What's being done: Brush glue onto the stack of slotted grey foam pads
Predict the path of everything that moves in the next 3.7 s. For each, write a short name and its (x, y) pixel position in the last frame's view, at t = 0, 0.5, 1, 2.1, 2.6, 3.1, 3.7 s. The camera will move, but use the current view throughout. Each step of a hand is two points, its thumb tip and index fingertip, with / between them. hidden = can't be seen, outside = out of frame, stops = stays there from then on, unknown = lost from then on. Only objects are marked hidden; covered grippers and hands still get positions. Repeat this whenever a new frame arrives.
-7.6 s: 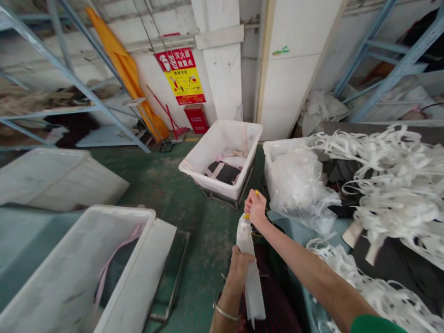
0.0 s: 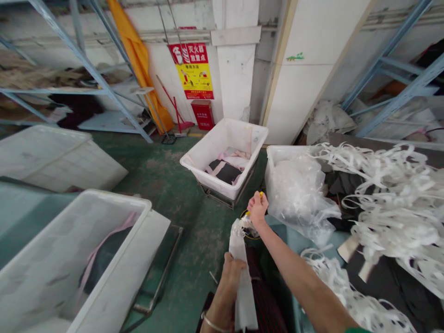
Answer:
yellow-handled glue brush: (251, 211) (252, 211) (253, 212) (267, 214) (333, 263) outside (340, 237)
folded white sheet: hidden hidden (234, 263) (244, 249) (328, 239) (329, 243) (330, 248)

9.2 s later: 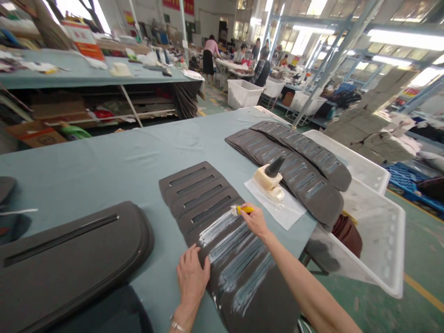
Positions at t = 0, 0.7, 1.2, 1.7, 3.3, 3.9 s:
yellow-handled glue brush: (242, 210) (209, 246) (232, 227) (249, 217) (297, 199) (210, 207)
left hand: (204, 255)/(201, 248) (200, 266)/(204, 254) (201, 264)/(204, 255) (201, 266)/(205, 255) (188, 260)/(185, 256) (189, 237)/(188, 230)
right hand: (247, 207)/(244, 206) (214, 243)/(210, 242) (234, 226)/(231, 225) (250, 217)/(247, 216) (296, 198)/(294, 198) (215, 204)/(213, 205)

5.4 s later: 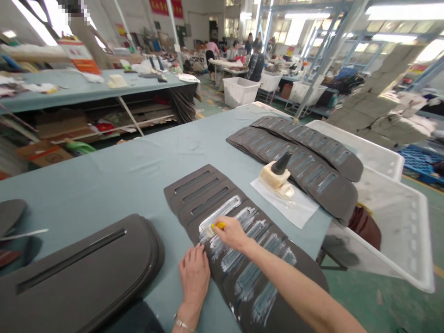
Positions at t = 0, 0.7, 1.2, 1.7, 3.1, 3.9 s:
yellow-handled glue brush: (216, 227) (258, 196) (315, 191) (311, 195) (232, 182) (206, 207)
right hand: (223, 221)/(220, 221) (261, 196)/(257, 196) (320, 189)/(316, 191) (313, 194)/(310, 195) (235, 180)/(233, 181) (210, 204)/(208, 205)

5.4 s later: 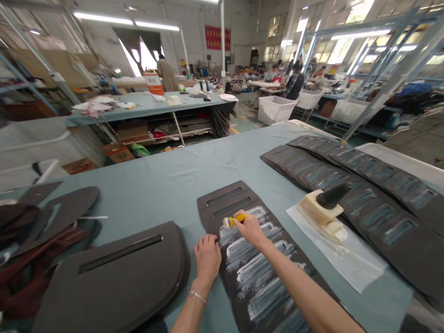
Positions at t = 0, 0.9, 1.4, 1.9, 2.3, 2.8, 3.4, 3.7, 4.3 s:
yellow-handled glue brush: (234, 220) (268, 209) (377, 239) (376, 247) (256, 210) (247, 197) (252, 194) (233, 193) (240, 185)
right hand: (240, 216)/(239, 216) (272, 206)/(269, 207) (387, 240)/(380, 240) (382, 245)/(374, 246) (259, 208)/(257, 208) (248, 196)/(247, 196) (257, 192)/(255, 192) (235, 191)/(234, 192) (241, 184)/(239, 185)

